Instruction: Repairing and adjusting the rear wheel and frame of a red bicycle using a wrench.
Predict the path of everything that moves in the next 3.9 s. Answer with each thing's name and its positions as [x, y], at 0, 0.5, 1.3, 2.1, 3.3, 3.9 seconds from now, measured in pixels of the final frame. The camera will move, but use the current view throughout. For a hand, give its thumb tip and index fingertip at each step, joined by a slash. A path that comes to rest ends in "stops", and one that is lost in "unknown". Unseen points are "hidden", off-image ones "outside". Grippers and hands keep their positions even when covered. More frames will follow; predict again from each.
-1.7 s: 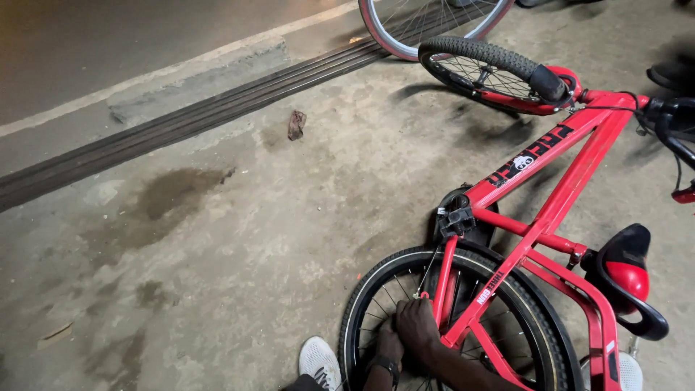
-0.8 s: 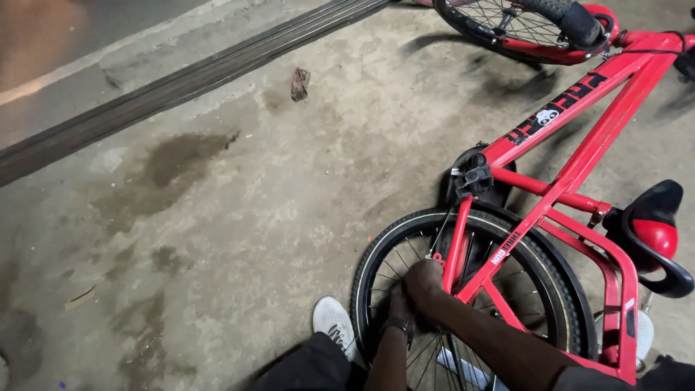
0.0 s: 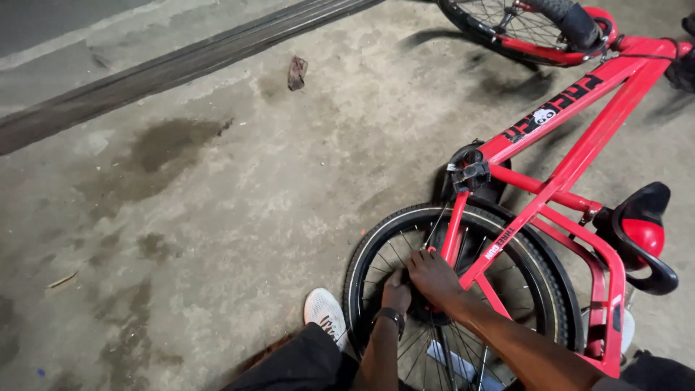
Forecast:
red bicycle: [534, 193] [534, 193] [534, 193] [536, 197] [565, 172] [453, 133]
left hand: [410, 284]/[412, 264] [413, 279]/[416, 266] [420, 279]/[418, 276] [417, 268]/[413, 269] [600, 322]/[577, 336] [389, 243]/[391, 233]
right hand: [414, 269]/[413, 267] [419, 277]/[419, 269] [452, 301]/[445, 293] [635, 285]/[627, 294] [637, 275]/[630, 286] [601, 200]/[593, 173]

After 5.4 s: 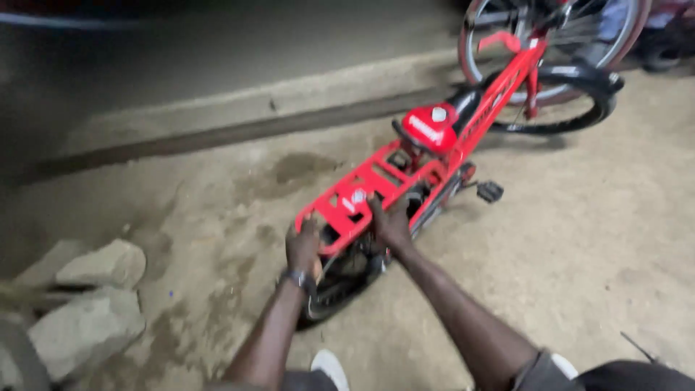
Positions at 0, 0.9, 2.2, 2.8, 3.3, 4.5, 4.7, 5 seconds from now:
red bicycle: [429, 163] [426, 172] [406, 180] [382, 181] [379, 175] [421, 169] [443, 183] [471, 191]
left hand: [311, 218]/[314, 222] [301, 207]/[292, 202] [298, 212]/[300, 214] [295, 209]/[298, 210] [288, 202]/[291, 206] [319, 228]/[328, 229] [381, 258]/[389, 262] [427, 269]/[437, 299]
right hand: [368, 195]/[379, 191] [378, 315]/[378, 319] [371, 290]/[369, 292] [289, 319]/[290, 292] [283, 325]/[279, 289] [390, 209]/[390, 208] [451, 220]/[444, 216] [496, 234]/[487, 230]

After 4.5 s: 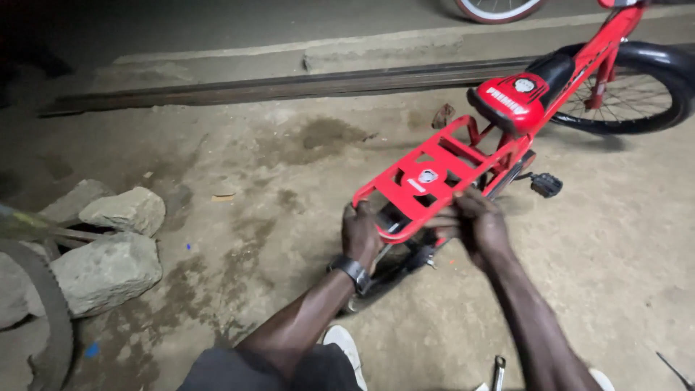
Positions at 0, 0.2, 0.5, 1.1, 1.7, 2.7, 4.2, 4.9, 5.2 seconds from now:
red bicycle: [491, 147] [521, 164] [559, 178] [538, 186] [506, 197] [538, 201] [566, 204] [580, 206] [580, 208]
left hand: [364, 199]/[371, 202] [436, 241]/[443, 246] [497, 260]/[500, 292] [486, 219]/[476, 240] [479, 217]/[477, 233] [484, 228]/[476, 236] [497, 225]/[481, 233] [515, 233]/[494, 230] [523, 233]/[494, 227]
right hand: [450, 188]/[449, 187] [522, 207]/[511, 202] [577, 229]/[561, 223] [578, 225]/[572, 240] [468, 366]/[466, 348] [490, 339]/[491, 346] [476, 328]/[475, 338] [499, 325]/[492, 302] [496, 332]/[492, 303]

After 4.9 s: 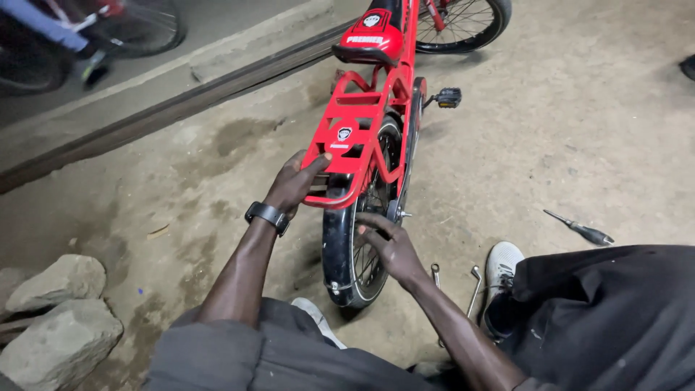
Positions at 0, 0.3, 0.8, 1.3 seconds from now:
left hand: [337, 153]/[332, 158] [342, 150]/[333, 155] [341, 150]/[333, 158] [351, 158]/[326, 133]
right hand: [358, 229]/[354, 215] [357, 236]/[357, 216] [358, 233]/[357, 216] [372, 220]/[367, 209]

